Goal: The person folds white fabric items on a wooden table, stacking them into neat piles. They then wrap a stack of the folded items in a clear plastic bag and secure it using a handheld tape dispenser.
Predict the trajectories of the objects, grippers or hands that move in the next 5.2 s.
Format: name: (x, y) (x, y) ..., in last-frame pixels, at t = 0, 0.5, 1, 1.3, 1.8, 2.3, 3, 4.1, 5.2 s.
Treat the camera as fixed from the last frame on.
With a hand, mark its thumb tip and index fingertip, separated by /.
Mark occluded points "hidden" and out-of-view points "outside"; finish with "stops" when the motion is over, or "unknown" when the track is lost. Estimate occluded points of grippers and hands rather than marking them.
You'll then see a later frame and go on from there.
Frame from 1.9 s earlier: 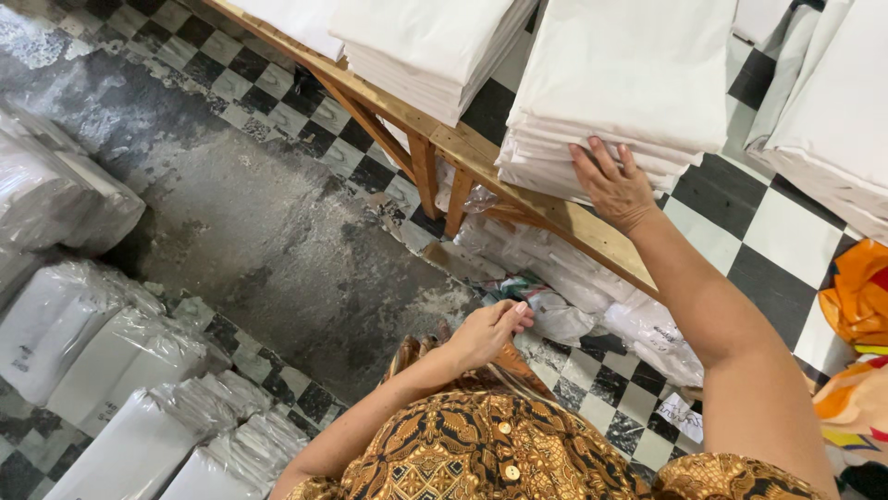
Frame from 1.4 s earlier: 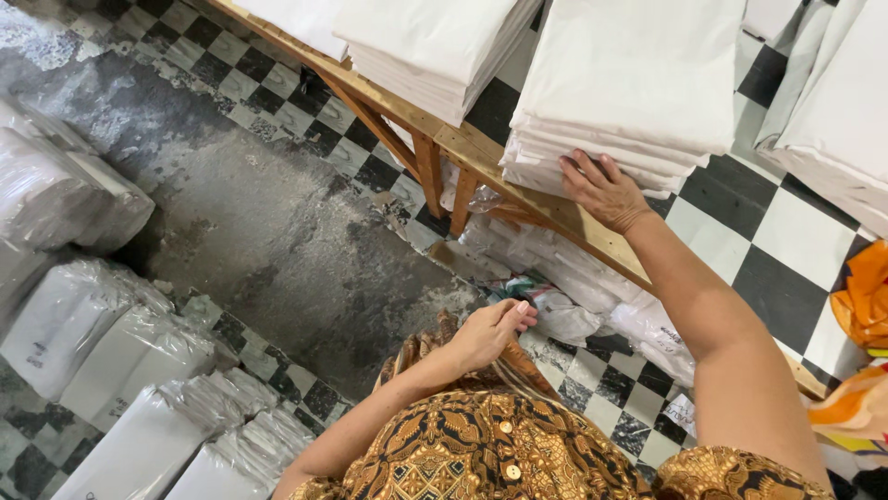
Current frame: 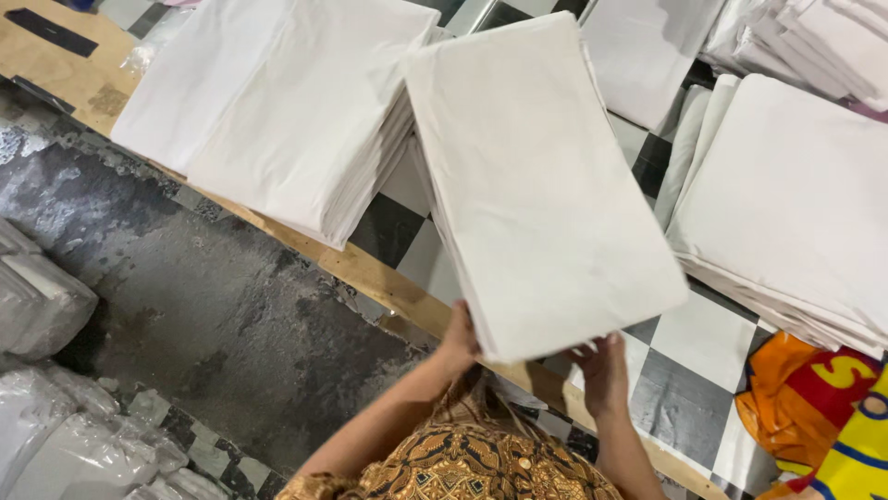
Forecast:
stack of folded white fabric: (541, 187) (537, 208) (543, 244) (507, 277) (532, 203) (544, 204) (597, 243) stops
clear plastic bag: (143, 56) (143, 56) (143, 56) (143, 56) (143, 56) (143, 56) (143, 56) (159, 85) (271, 232)
left hand: (479, 310)/(488, 303) (362, 170)/(374, 168) (383, 229)/(397, 229) (365, 317)/(395, 311) (492, 394)/(502, 415) (521, 347)/(505, 286) (196, 222)/(231, 233) (139, 105)/(149, 108) (189, 138)/(171, 123)
right hand: (615, 333)/(599, 320) (641, 321)/(629, 300) (680, 325)/(649, 300) (686, 274)/(654, 253) (682, 131)/(648, 136) (553, 60)/(599, 23) (482, 310)/(481, 248) (275, 167)/(298, 150) (417, 303)/(397, 291)

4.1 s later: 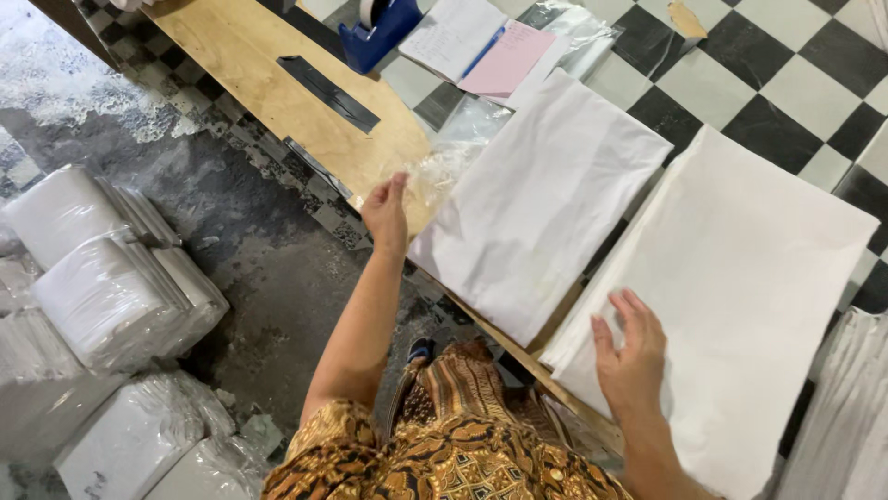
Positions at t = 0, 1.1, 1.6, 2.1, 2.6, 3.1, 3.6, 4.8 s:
clear plastic bag: (438, 169) (647, 457) outside outside outside outside outside outside
left hand: (400, 178)/(404, 179) (516, 278)/(520, 269) (576, 387)/(556, 335) (585, 490)/(580, 471) outside outside outside outside
right hand: (586, 321)/(602, 298) outside outside outside outside outside outside outside

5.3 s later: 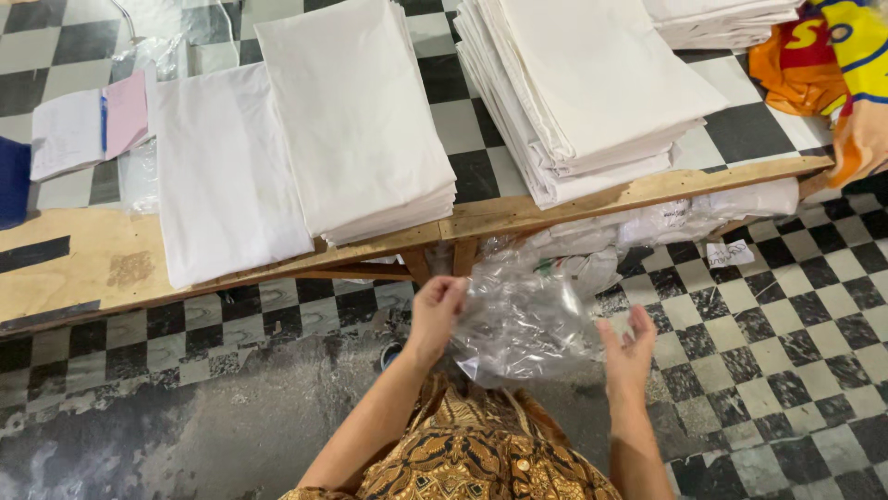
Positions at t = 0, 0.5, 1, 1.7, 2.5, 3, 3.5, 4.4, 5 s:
clear plastic bag: (520, 322) (503, 335) (577, 196) outside outside outside outside outside outside
left hand: (464, 286)/(467, 293) (425, 282)/(426, 261) (432, 201)/(461, 199) outside (459, 31)/(466, 28) (440, 54)/(423, 56) (429, 47)/(415, 51) (469, 117)/(463, 113) (427, 43)/(423, 28)
right hand: (591, 330)/(630, 308) (567, 339)/(559, 324) (699, 161)/(719, 148) outside (541, 13)/(536, 27) (551, 28)/(547, 39) (553, 18)/(549, 29) (591, 84)/(586, 92) (568, 5)/(571, 8)

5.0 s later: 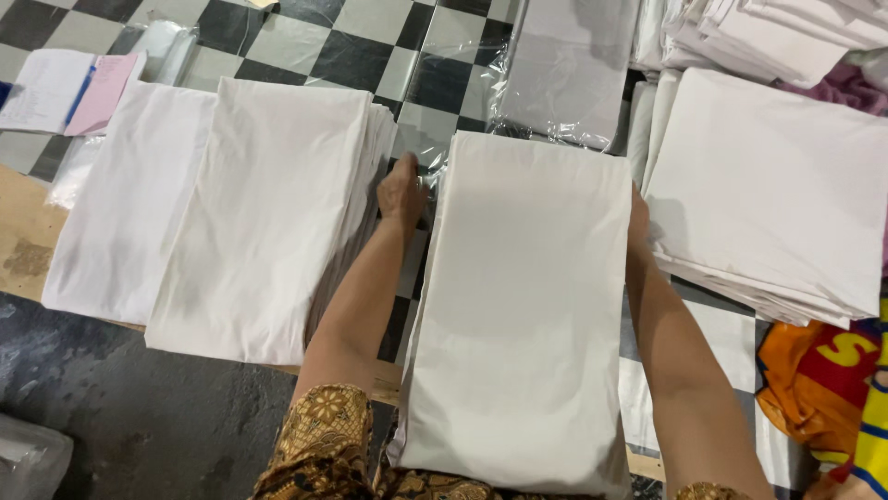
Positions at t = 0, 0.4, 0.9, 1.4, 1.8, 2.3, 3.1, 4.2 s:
clear plastic bag: (486, 104) (489, 97) (478, 88) (496, 132) (530, 175) (531, 219) (517, 227) (485, 266)
left hand: (419, 178)/(418, 163) (443, 118)/(442, 124) (484, 121)/(453, 138) (517, 183)/(505, 179) (481, 184)/(467, 192) (431, 264)/(419, 274) (429, 359)/(431, 347) (384, 359)/(382, 316)
right hand: (605, 195)/(610, 194) (620, 148)/(634, 127) (449, 227)/(464, 172) (536, 154)/(549, 139) (620, 186)/(624, 179) (621, 289)/(623, 266) (562, 357)/(557, 342) (560, 370)/(556, 353)

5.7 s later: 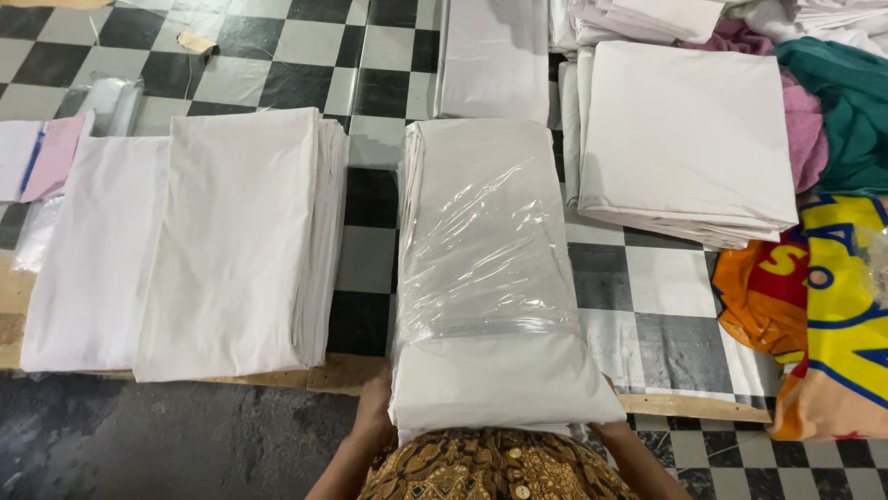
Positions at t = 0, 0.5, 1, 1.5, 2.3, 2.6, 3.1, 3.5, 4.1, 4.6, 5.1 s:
stack of folded white fabric: (493, 278) (493, 278) (493, 278) (493, 278) (498, 257) (492, 215) stops
clear plastic bag: (486, 233) (482, 257) (491, 273) (488, 280) (502, 246) (490, 210) (495, 224) (485, 225) stops
left hand: (404, 379)/(399, 364) (387, 384)/(383, 364) (395, 399)/(386, 391) (409, 405)/(422, 397) (418, 372)/(421, 365) (386, 332)/(394, 333) (395, 324)/(394, 318) (386, 370)/(386, 353) (444, 326)/(430, 299) (403, 464)/(408, 419) (253, 477)/(221, 449)
right hand: (555, 376)/(548, 357) (576, 371)/(580, 358) (549, 422)/(554, 406) (535, 453)/(537, 429) (557, 391)/(567, 375) (567, 348)/(559, 348) (585, 337)/(600, 321) (600, 359)/(595, 339) (445, 326)/(451, 287) (425, 372)/(442, 332) (239, 457)/(226, 421)

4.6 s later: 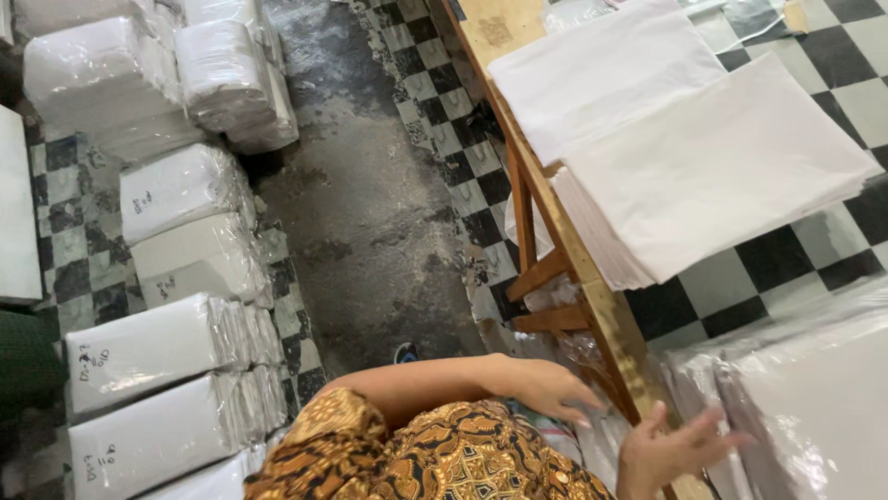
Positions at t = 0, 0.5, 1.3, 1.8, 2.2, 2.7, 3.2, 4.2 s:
left hand: (584, 424)/(602, 404) (490, 290)/(492, 251) (497, 93)/(498, 64) (515, 4)/outside outside outside outside outside
right hand: (652, 402)/(707, 405) (505, 272)/(524, 246) outside outside outside outside outside outside

